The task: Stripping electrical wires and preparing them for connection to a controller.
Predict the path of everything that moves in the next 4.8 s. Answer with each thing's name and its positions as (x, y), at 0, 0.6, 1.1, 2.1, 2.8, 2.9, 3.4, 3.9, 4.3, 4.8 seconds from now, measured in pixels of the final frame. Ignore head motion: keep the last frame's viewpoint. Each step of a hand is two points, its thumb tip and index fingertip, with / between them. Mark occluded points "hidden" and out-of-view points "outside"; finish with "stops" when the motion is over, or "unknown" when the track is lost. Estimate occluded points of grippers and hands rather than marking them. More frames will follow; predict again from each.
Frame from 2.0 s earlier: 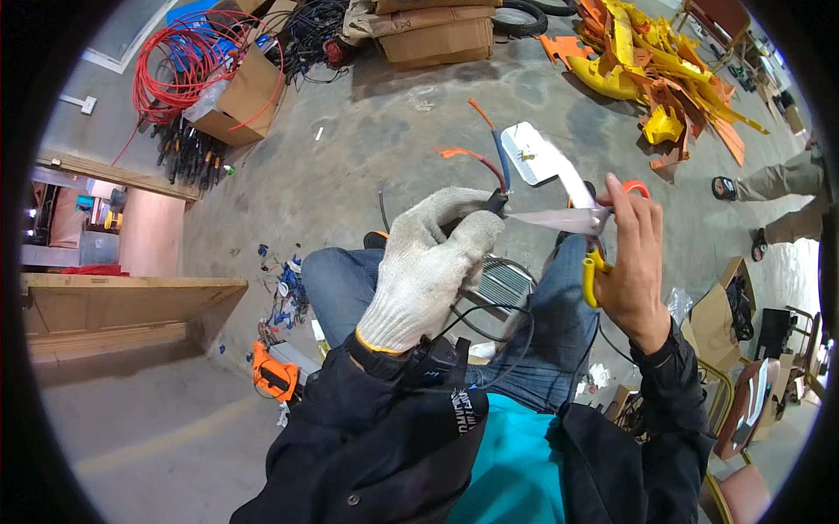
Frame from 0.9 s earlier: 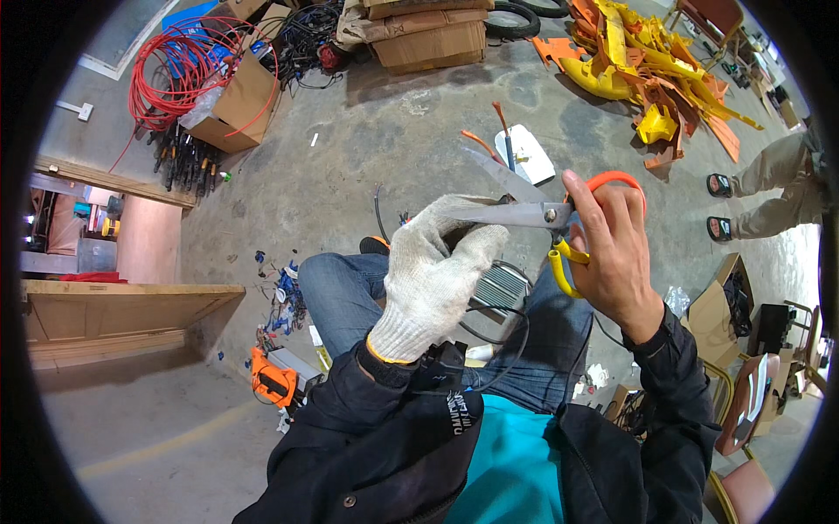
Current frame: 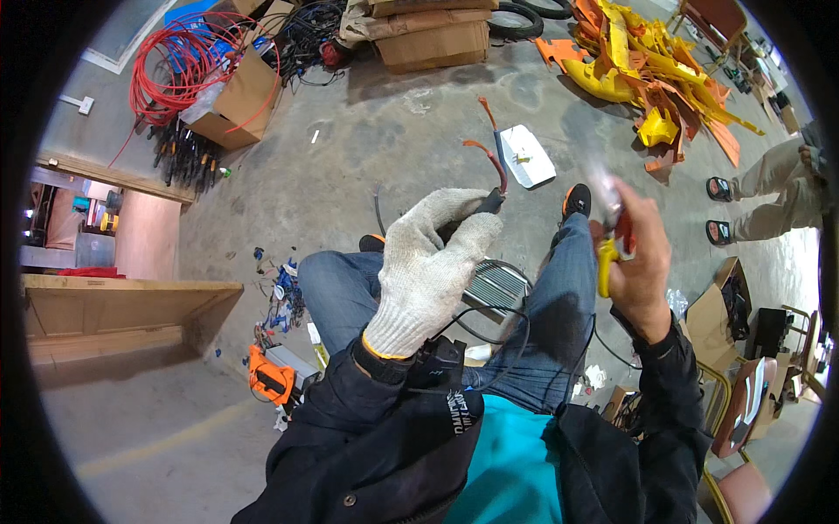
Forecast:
scissors with orange and yellow handles: (608, 229) (612, 296) (604, 299) (561, 287) (561, 287) (561, 287) (561, 287) hidden hidden hidden
black cable with stripped red and blue wires: (493, 200) (512, 212) (508, 185) (452, 145) (464, 151) (467, 152) (455, 158) (371, 182) (345, 251) (400, 176)
white ribbed lamp housing: (527, 156) (527, 156) (527, 156) (527, 156) (530, 177) (533, 175) (526, 137) (513, 192) (514, 221) (622, 194)
small yellow connector block: (522, 156) (522, 156) (522, 156) (507, 161) (515, 235) stops
left hand: (489, 223)/(483, 208) (455, 197)/(447, 200) (440, 161)/(441, 175) (403, 157)/(410, 158) (393, 153)/(402, 158) (395, 155)/(404, 161) (375, 139)/(386, 144) (400, 162)/(411, 171) (387, 238)/(397, 235) (238, 74)/(277, 63)
right hand: (603, 232)/(611, 181) (602, 298)/(609, 308) (597, 320)/(601, 327) (516, 157)/(510, 163) (549, 192)/(547, 199) (552, 186)/(547, 192) (554, 134)/(551, 134) (567, 170)/(551, 167) (593, 233)/(580, 208) (687, 251)/(677, 230)

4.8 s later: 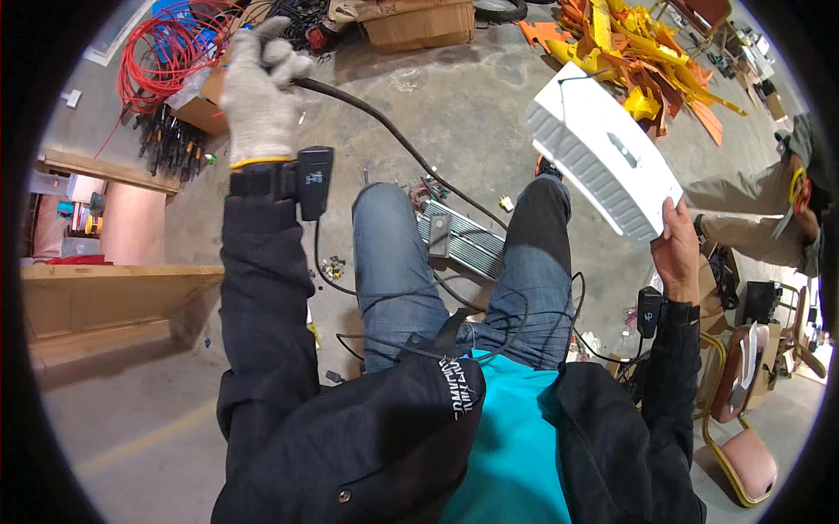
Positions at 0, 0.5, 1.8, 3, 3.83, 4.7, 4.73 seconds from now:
black cable with stripped red and blue wires: (393, 130) (278, 188) (407, 227) (402, 231) (411, 231) (393, 223) (386, 224)
white ribbed lamp housing: (604, 153) (570, 183) (506, 247) (500, 251) (502, 251) (464, 246) (460, 245)
left hand: (240, 34)/(278, 25) (132, 50)/(169, 49) (444, 231)/(444, 226) (435, 227)/(439, 224) (448, 235)/(446, 228) (416, 228)/(415, 229) (412, 229)/(411, 231)
right hand: (671, 198)/(660, 181) (644, 203)/(632, 186) (580, 214)/(582, 206) (454, 225)/(459, 228) (458, 229)/(462, 228) (566, 290)/(564, 295) (554, 290)/(551, 295)

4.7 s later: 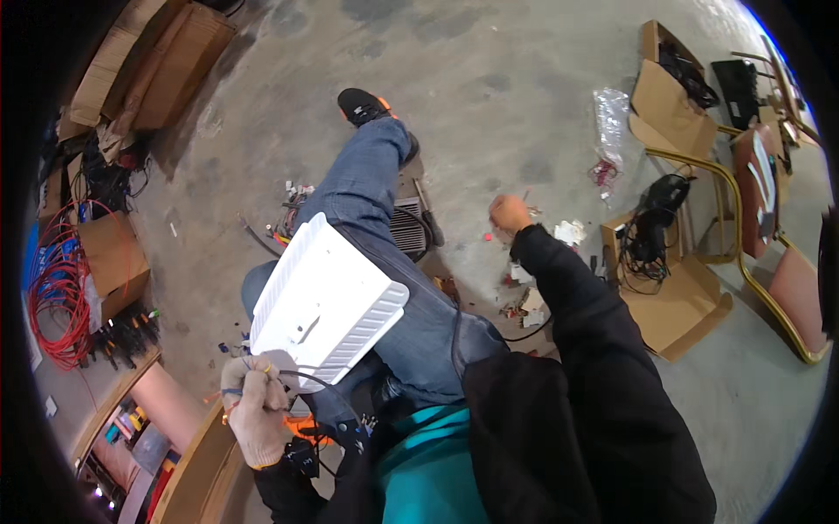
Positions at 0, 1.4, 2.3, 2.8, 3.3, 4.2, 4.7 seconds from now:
black cable with stripped red and blue wires: (236, 392) (278, 376) (274, 416) (262, 385) (264, 392) (267, 429) (256, 446)
white ribbed lamp housing: (326, 304) (311, 322) (319, 309) (326, 328) (329, 326) (313, 349) (328, 327)
left hand: (258, 366)/(260, 367) (299, 364)/(302, 350) (279, 372)/(280, 359) (267, 378)/(273, 365) (269, 382)/(271, 369) (215, 412)/(236, 394) (194, 443)/(180, 428)
right hand: (497, 206)/(498, 211) (486, 202)/(490, 207) (395, 216)/(391, 202) (408, 256)/(408, 237) (415, 248)/(418, 230) (327, 330)/(305, 312) (344, 314)/(324, 303)

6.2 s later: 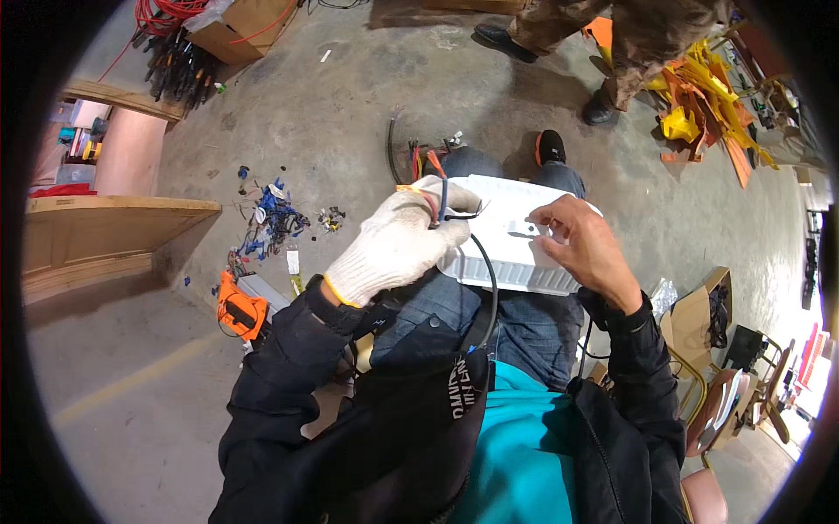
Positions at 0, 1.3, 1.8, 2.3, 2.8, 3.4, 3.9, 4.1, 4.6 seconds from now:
black cable with stripped red and blue wires: (440, 210) (392, 191) (411, 193) (420, 199) (429, 207) (453, 207) (396, 218) stops
left hand: (462, 231)/(464, 212) (431, 196)/(436, 192) (433, 209)/(443, 210) (434, 206)/(449, 238) (459, 206)/(456, 198) (489, 220)/(481, 215) (491, 222)/(488, 223) (483, 219)/(480, 218) (480, 222)/(478, 220)
right hand: (545, 238)/(540, 217) (498, 209)/(500, 210) (508, 218)/(511, 220) (515, 213)/(514, 202) (499, 209)/(495, 192) (503, 214)/(501, 205) (509, 222)/(507, 209) (505, 227)/(509, 215) (499, 219)/(511, 213)

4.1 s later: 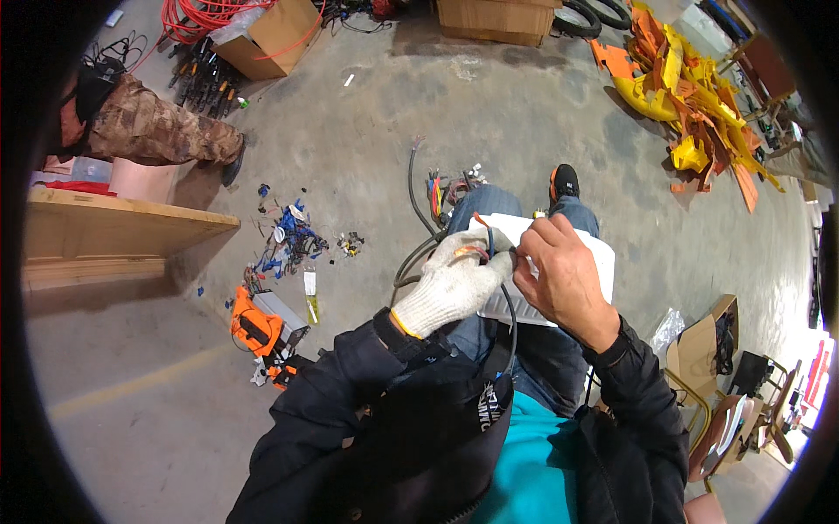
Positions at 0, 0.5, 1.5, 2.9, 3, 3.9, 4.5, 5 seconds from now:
black cable with stripped red and blue wires: (419, 250) (418, 251) (475, 249) (440, 243) (433, 244) (436, 234) (424, 244) (440, 243)
white ribbed lamp housing: (537, 269) (537, 267) (540, 270) (547, 264) (534, 267) (520, 259) (555, 250) (573, 231)
left hand: (503, 256)/(500, 254) (500, 258)/(498, 256) (509, 264)/(500, 264) (481, 262)/(484, 259) (479, 263)/(482, 262) (483, 250)/(485, 247) (489, 203)/(482, 207) (512, 144)/(512, 166)
right hand: (524, 264)/(529, 254) (519, 256)/(530, 252) (520, 262)/(518, 257) (501, 258)/(501, 250) (519, 237)/(524, 227) (564, 272)/(554, 265) (584, 273)/(568, 255) (577, 260)/(568, 233)

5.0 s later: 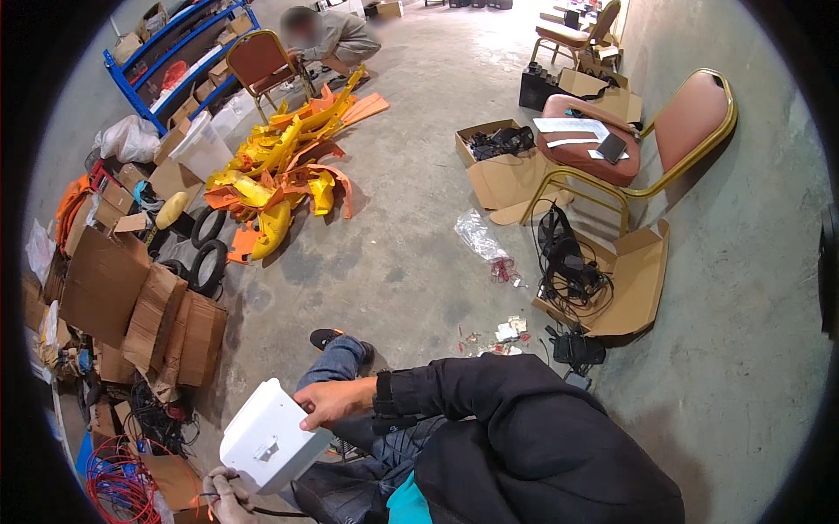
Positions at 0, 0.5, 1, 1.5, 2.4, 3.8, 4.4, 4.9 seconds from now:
black cable with stripped red and blue wires: (273, 512) (255, 513) (252, 371) (325, 375) (347, 369) stops
white ribbed lamp housing: (275, 438) (297, 333) (360, 314) (399, 292) (346, 282) (237, 436) (272, 414) (283, 411)
left hand: (217, 476)/(230, 474) (207, 498)/(204, 502) (163, 384)/(173, 381) (295, 417)/(306, 418) (364, 419)/(362, 420) (255, 473)/(252, 464) (274, 449)/(271, 442) (276, 445)/(278, 435)
right hand: (303, 430)/(294, 423) (331, 336)/(328, 328) (390, 317)/(388, 312) (426, 288)/(423, 284) (368, 270)/(369, 262) (321, 297)/(324, 290) (410, 278)/(416, 282) (369, 312)/(375, 313)

